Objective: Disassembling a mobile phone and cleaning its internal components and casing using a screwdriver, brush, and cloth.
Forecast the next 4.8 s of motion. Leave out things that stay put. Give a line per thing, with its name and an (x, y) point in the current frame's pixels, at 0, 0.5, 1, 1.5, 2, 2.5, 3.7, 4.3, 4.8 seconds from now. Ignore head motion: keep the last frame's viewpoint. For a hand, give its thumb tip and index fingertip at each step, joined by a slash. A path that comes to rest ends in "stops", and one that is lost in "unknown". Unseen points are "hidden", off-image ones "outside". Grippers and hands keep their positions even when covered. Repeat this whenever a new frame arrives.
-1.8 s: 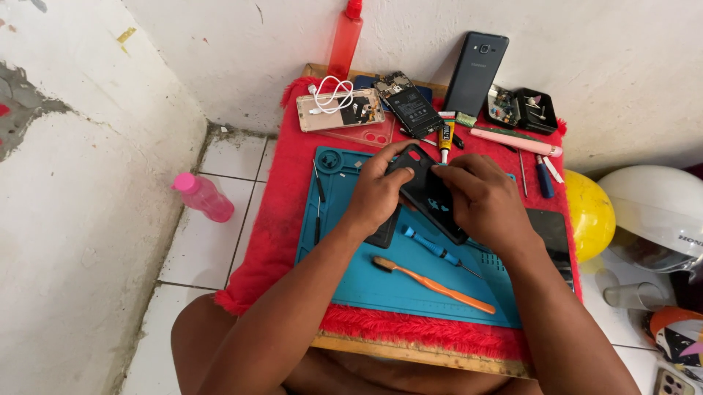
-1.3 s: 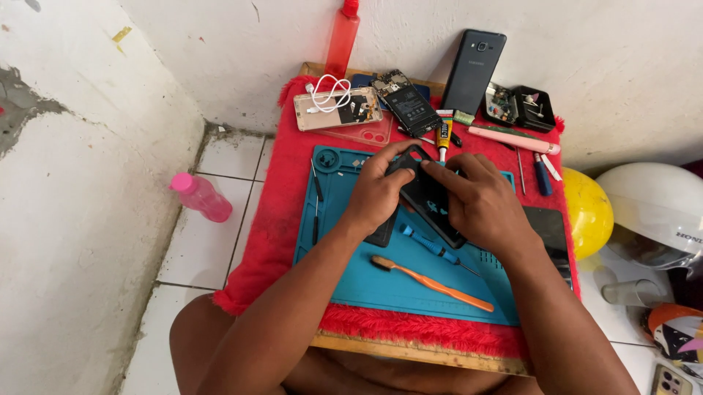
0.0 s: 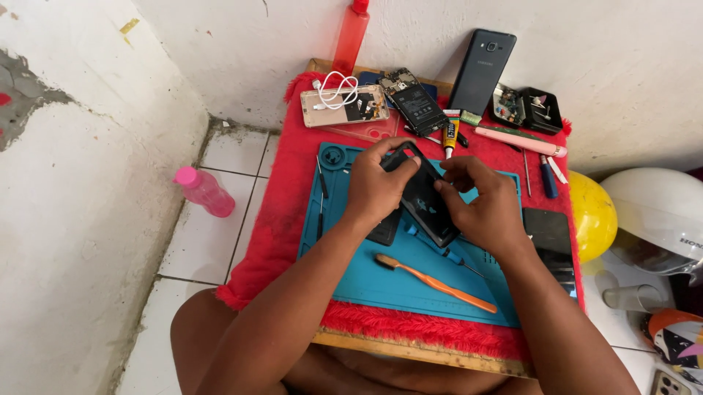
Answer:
right hand: (439, 185)/(440, 168) (447, 184)/(438, 175) (433, 186)/(436, 187) (443, 191)/(442, 185) (444, 174)/(445, 173) (442, 171)/(447, 171) (442, 177)/(439, 171) (443, 181)/(440, 171) (442, 195)/(440, 177)

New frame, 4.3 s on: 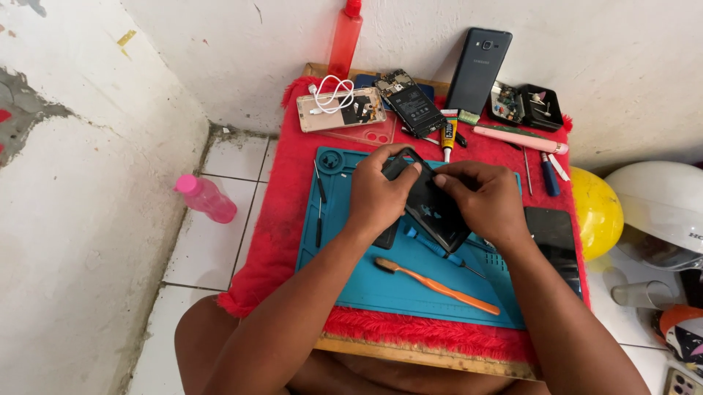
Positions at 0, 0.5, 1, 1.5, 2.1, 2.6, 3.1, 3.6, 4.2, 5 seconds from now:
right hand: (442, 183)/(438, 173) (441, 197)/(438, 179) (441, 186)/(437, 179) (442, 191)/(438, 183) (446, 191)/(437, 181) (440, 184)/(440, 180) (443, 190)/(438, 180) (444, 188)/(440, 182) (441, 181)/(439, 178) (458, 199)/(443, 186)

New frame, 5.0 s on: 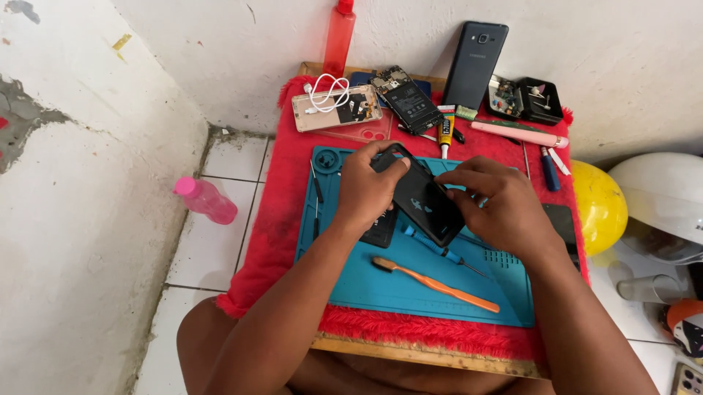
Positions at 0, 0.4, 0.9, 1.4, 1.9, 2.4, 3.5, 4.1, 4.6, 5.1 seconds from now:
black phone back cover: (418, 195) (417, 197) (429, 206) (431, 213) (432, 218) (433, 219) (432, 220) (434, 220) (418, 207) (413, 206)
left hand: (403, 160)/(399, 146) (404, 162)/(400, 146) (415, 168)/(413, 155) (418, 172)/(418, 159) (420, 175)/(426, 160) (418, 177)/(421, 163) (417, 175)/(424, 163) (422, 177)/(425, 161) (417, 176)/(414, 166) (412, 174)/(409, 166)
right hand: (454, 194)/(440, 181) (452, 194)/(434, 186) (450, 174)/(446, 168) (434, 172)/(429, 160) (438, 179)/(432, 161) (442, 185)/(435, 175) (439, 190)/(434, 176) (439, 192)/(432, 168) (442, 181)/(440, 159) (434, 186)/(439, 178)

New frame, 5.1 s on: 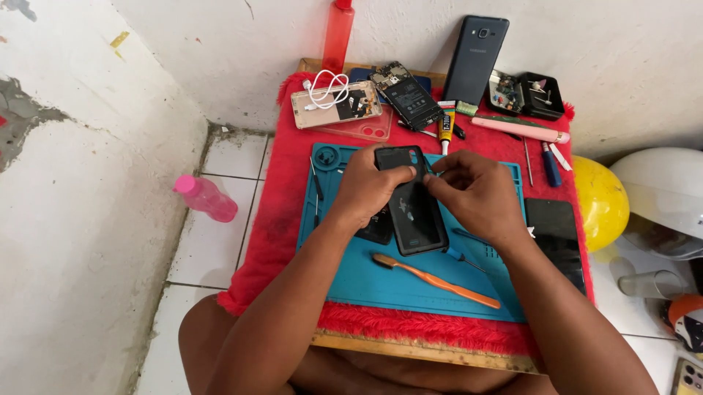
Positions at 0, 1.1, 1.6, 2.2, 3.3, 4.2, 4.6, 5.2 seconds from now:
black phone back cover: (411, 201) (405, 197) (349, 172) (348, 176) (344, 174) (340, 175) (329, 174) (331, 174)
black opened phone body: (378, 224) (378, 224) (378, 224) (378, 224) (378, 224) (378, 224) (360, 196) (373, 194)
orange toothbrush: (436, 281) (436, 281) (436, 281) (416, 262) (439, 271) (480, 230) stops
blue screwdriver: (453, 253) (453, 253) (436, 248) (416, 240) (426, 248) (492, 229) stops
left hand: (410, 168)/(407, 161) (405, 171)/(400, 159) (353, 143)/(344, 126) (350, 143)/(341, 132) (347, 140)/(337, 129) (340, 144)/(332, 129) (330, 140)/(320, 129) (332, 144)/(326, 134)
right hand: (431, 180)/(437, 172) (433, 175)/(430, 174) (374, 217)/(402, 186) (426, 246)/(414, 228) (427, 253)/(410, 241) (377, 224)/(402, 184) (341, 218)/(390, 172) (375, 231)/(405, 177)

